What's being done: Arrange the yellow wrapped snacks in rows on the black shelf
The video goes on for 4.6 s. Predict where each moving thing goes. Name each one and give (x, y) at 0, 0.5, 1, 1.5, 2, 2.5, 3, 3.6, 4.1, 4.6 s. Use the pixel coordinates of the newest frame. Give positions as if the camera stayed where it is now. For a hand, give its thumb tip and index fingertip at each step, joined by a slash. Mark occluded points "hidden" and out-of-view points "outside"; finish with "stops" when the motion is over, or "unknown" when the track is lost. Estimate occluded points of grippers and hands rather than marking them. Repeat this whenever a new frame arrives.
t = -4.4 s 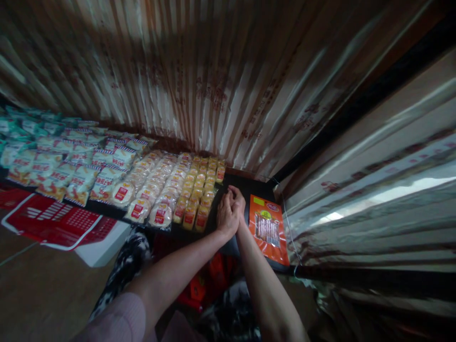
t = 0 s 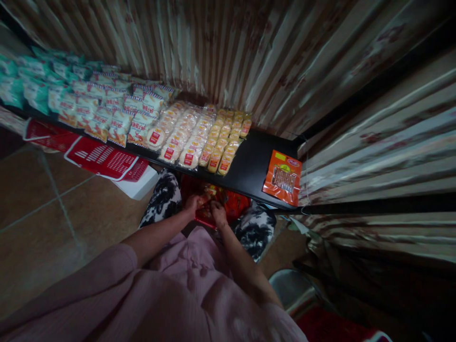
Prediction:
yellow wrapped snack: (206, 200) (210, 203) (211, 203) (209, 203) (208, 200) (207, 201) (205, 206) (215, 202) (229, 200) (236, 195)
left hand: (201, 198)/(202, 197) (207, 198)/(207, 198) (206, 199)/(208, 199) (207, 199)/(204, 199) (209, 200)/(207, 200) (204, 203)/(205, 200) (203, 205)/(209, 202) (216, 204)/(213, 202) (221, 202)/(225, 200) (227, 200)/(232, 196)
right hand: (211, 202)/(209, 203) (217, 202)/(216, 200) (218, 208)/(218, 207) (213, 209)/(215, 207) (211, 210)/(213, 208) (219, 208)/(216, 206) (210, 212)/(209, 209) (216, 210)/(212, 211) (226, 207)/(224, 206) (233, 203)/(232, 199)

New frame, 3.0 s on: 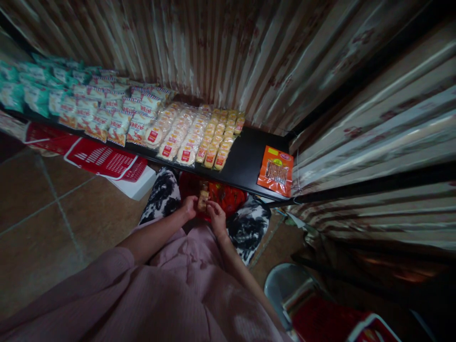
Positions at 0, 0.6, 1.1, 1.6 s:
yellow wrapped snack: (203, 201) (212, 197) (225, 194) (232, 189)
left hand: (201, 200)/(207, 197) (214, 198)/(210, 197) (218, 196)/(222, 194) (223, 194)/(228, 189)
right hand: (208, 206)/(206, 204) (213, 203)/(210, 205) (223, 200)/(221, 200) (230, 197)/(229, 193)

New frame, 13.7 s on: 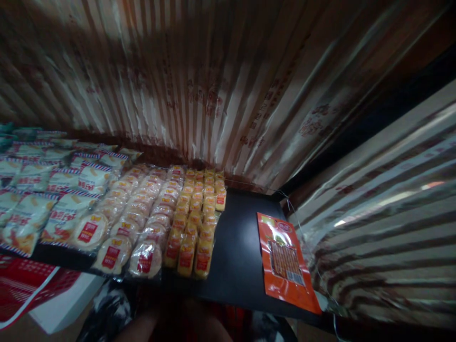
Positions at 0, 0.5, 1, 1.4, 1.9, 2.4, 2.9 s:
yellow wrapped snack: hidden hidden hidden outside outside (183, 313) (179, 336)

